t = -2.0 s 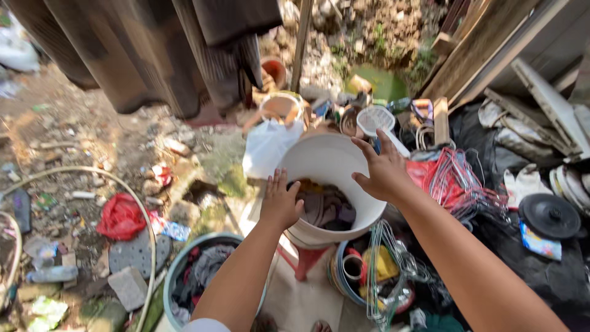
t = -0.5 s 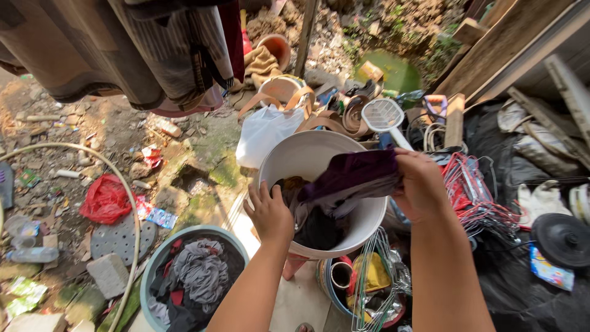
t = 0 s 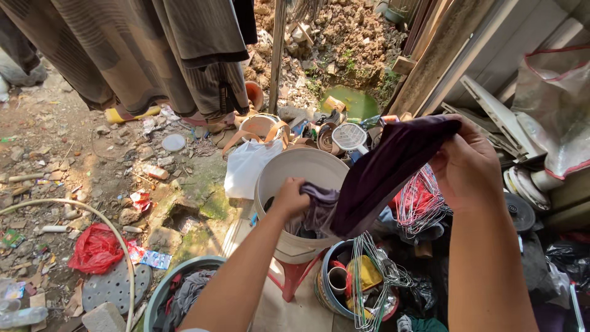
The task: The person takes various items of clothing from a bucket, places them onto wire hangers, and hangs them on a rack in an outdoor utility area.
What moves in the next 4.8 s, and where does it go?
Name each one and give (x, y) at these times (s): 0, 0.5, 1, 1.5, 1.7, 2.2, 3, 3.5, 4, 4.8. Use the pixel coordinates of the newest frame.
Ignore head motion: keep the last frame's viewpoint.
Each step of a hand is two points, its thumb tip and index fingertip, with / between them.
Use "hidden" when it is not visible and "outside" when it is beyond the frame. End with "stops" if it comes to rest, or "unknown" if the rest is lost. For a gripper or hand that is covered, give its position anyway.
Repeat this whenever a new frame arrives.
purple drawstring shorts: (373, 175) (290, 207) (348, 215) (348, 195) (344, 193) (339, 192) (350, 163) (311, 172) (319, 149) (321, 165)
left hand: (304, 193)/(305, 178) (305, 172)/(305, 167) (296, 230)/(296, 217) (296, 198)/(296, 192) (304, 195)/(295, 170) (302, 167)/(308, 169) (376, 121)/(375, 130) (270, 153)/(258, 152) (327, 110)/(316, 106) (292, 153)/(311, 155)
right hand: (442, 127)/(435, 123) (303, 191)/(306, 163) (397, 188)/(381, 169) (424, 160)/(426, 148) (386, 156)/(387, 148) (406, 159)/(410, 153) (308, 144)/(298, 140) (335, 163)/(328, 163) (314, 187)/(326, 136) (330, 159)/(333, 145)

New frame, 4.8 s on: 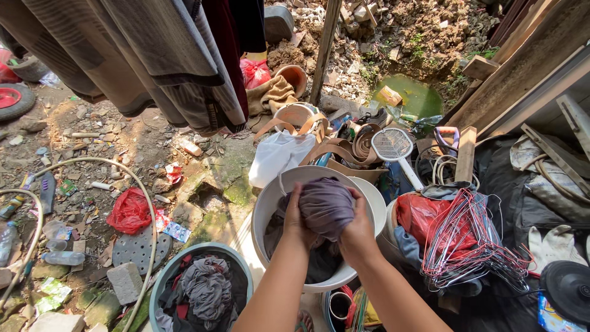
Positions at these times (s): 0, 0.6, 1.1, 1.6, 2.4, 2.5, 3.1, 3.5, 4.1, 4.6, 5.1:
purple drawstring shorts: (325, 207) (323, 178) (329, 174) (325, 207) (289, 226) (279, 226) (160, 307) outside outside outside outside
left hand: (293, 186)/(319, 187) (332, 175)/(334, 171) (331, 166)/(335, 165) (322, 171)/(338, 185) (298, 224)/(290, 207) (273, 230)/(262, 208) (177, 284)/(160, 259) outside outside/(231, 319) (257, 327)/(262, 300) outside
right hand: (332, 209)/(343, 186) (324, 200)/(326, 179) (344, 203)/(314, 204) (361, 122)/(323, 138) (325, 164)/(317, 172) (338, 173)/(322, 183) (197, 278)/(209, 246) outside outside outside outside

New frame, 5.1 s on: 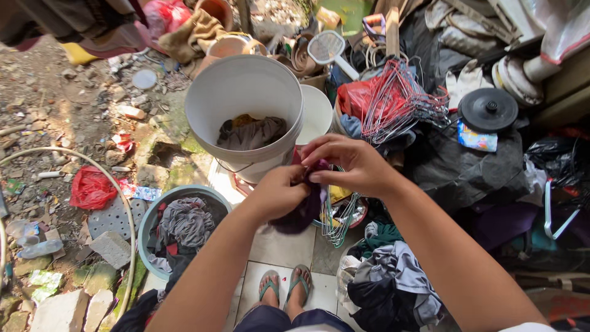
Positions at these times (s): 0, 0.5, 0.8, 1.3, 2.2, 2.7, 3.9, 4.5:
purple drawstring shorts: (302, 198) (307, 195) (307, 189) (284, 199) (176, 248) (21, 303) (134, 211) (84, 166)
thin wire hanger: hidden hidden hidden (334, 207) (244, 225) (90, 247) outside hidden
left hand: (308, 189)/(314, 179) (308, 179)/(314, 179) (316, 182)/(320, 184) (288, 184)/(294, 184) (170, 199)/(164, 201) (20, 224)/(0, 215) outside outside
right hand: (317, 180)/(307, 166) (353, 191)/(356, 189) (342, 201)/(347, 202) (341, 201)/(341, 198) (283, 220)/(295, 240) (119, 250)/(73, 281) outside outside

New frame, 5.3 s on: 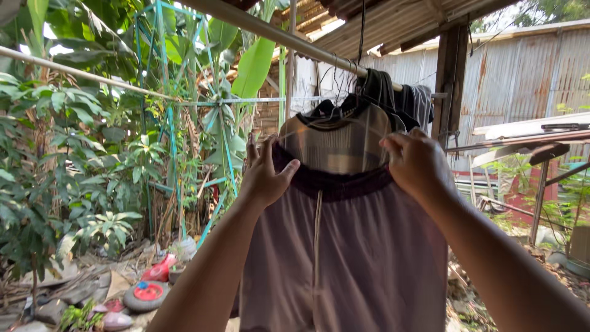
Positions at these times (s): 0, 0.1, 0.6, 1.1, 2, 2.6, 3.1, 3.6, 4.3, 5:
purple drawstring shorts: (343, 249) (347, 226) (333, 209) (320, 279) stops
thin wire hanger: (336, 124) (337, 91) (334, 104) hidden hidden hidden hidden hidden hidden hidden
left hand: (295, 162)/(269, 136) (290, 152)/(273, 138) (288, 179)/(283, 173) (399, 253)/(396, 245) outside outside outside outside outside outside
right hand: (390, 145)/(388, 148) (385, 113)/(384, 116) (351, 114)/(356, 110) (415, 243)/(411, 201) outside outside outside outside outside outside

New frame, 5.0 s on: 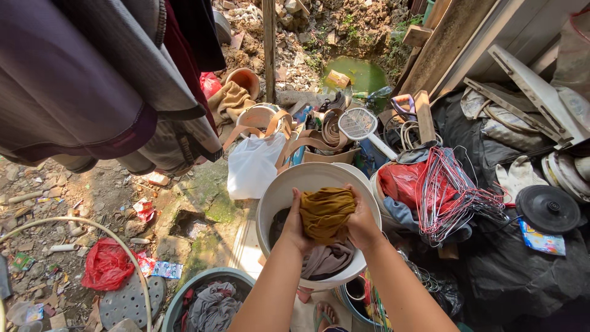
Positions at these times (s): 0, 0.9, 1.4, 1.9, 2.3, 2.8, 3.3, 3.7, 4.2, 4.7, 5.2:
mustard yellow garment: (326, 214) (341, 205) (341, 188) (345, 203) (320, 202) (328, 193) (367, 246) (469, 310) outside outside outside
left hand: (292, 188)/(328, 193) (351, 199)/(346, 200) (308, 184)/(349, 177) (356, 204)/(341, 188) (314, 205)/(288, 191) (244, 182)/(248, 189) (274, 168)/(248, 152) (455, 309)/(414, 248) outside outside outside
right hand: (333, 210)/(336, 189) (330, 182)/(322, 181) (362, 148)/(325, 154) (322, 178)/(322, 177) (337, 167)/(333, 162) (394, 136)/(390, 135) (490, 128)/(481, 127) outside (441, 267)/(439, 239) unknown

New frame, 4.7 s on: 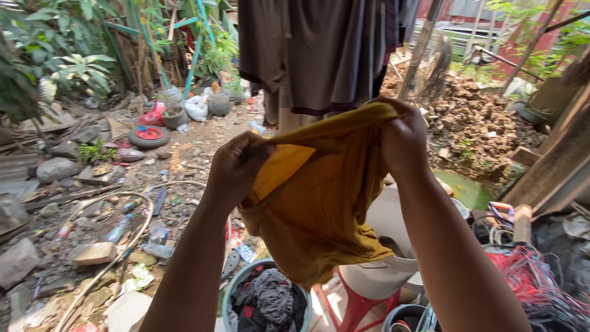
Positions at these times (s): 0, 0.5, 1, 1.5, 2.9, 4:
mustard yellow garment: (315, 198) (279, 213) (240, 239) (206, 305) (260, 248) (373, 269)
left hand: (268, 154)/(266, 156) (227, 169)/(236, 164) (214, 159)/(219, 151) (193, 215)/(198, 193) (207, 215)/(213, 189) (362, 250)/(365, 239)
right hand: (381, 119)/(361, 111) (292, 181)/(298, 144) (262, 199)/(268, 177) (314, 171)/(303, 163) (305, 212)/(306, 207) outside

